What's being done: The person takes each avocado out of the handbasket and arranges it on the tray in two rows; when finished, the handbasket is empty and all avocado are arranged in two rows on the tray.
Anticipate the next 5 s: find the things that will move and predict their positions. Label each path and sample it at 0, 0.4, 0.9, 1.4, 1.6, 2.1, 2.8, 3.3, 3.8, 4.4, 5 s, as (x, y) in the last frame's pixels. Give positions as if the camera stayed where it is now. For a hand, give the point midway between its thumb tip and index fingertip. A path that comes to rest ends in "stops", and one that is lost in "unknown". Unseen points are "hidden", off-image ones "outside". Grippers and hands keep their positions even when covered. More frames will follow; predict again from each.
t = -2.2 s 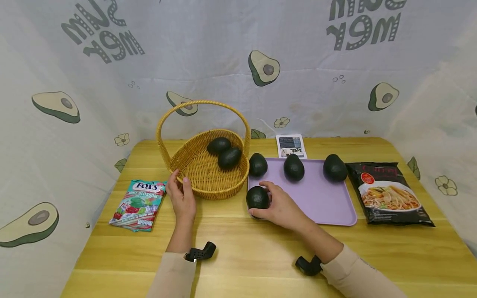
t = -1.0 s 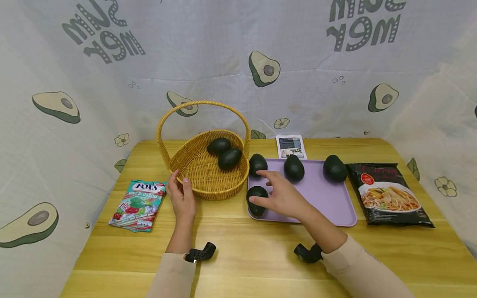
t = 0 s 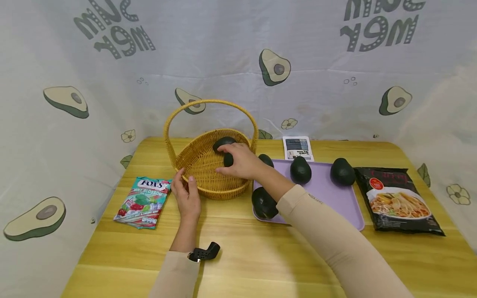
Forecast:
dark green avocado: (233, 160) (231, 161) (227, 163) (226, 162) (224, 161) (230, 158) (263, 167) (287, 182) (304, 199) (310, 204) (306, 203)
right hand: (225, 160) (228, 164) (232, 164) (230, 163) (229, 160) (235, 158) (269, 168) (295, 182) (310, 192) (318, 197) (314, 196)

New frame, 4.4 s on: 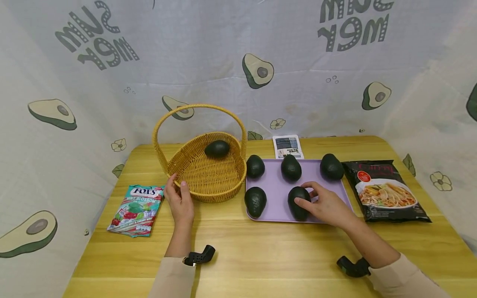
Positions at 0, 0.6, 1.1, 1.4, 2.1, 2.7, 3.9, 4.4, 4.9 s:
right hand: (307, 195) (304, 194) (302, 202) (305, 199) (304, 197) (307, 187) (220, 148) (214, 147) (219, 151)

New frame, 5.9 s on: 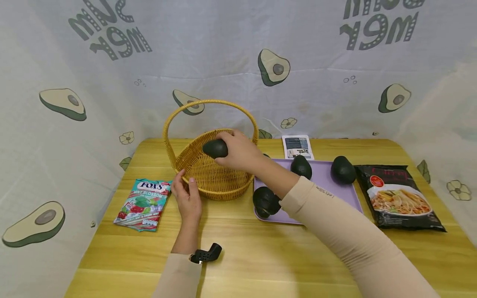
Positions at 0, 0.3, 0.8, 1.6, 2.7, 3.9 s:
dark green avocado: (216, 149) (228, 157) (271, 163) (340, 189) (351, 207) (354, 208)
right hand: (224, 149) (235, 159) (278, 164) (345, 183) (361, 203) (360, 203)

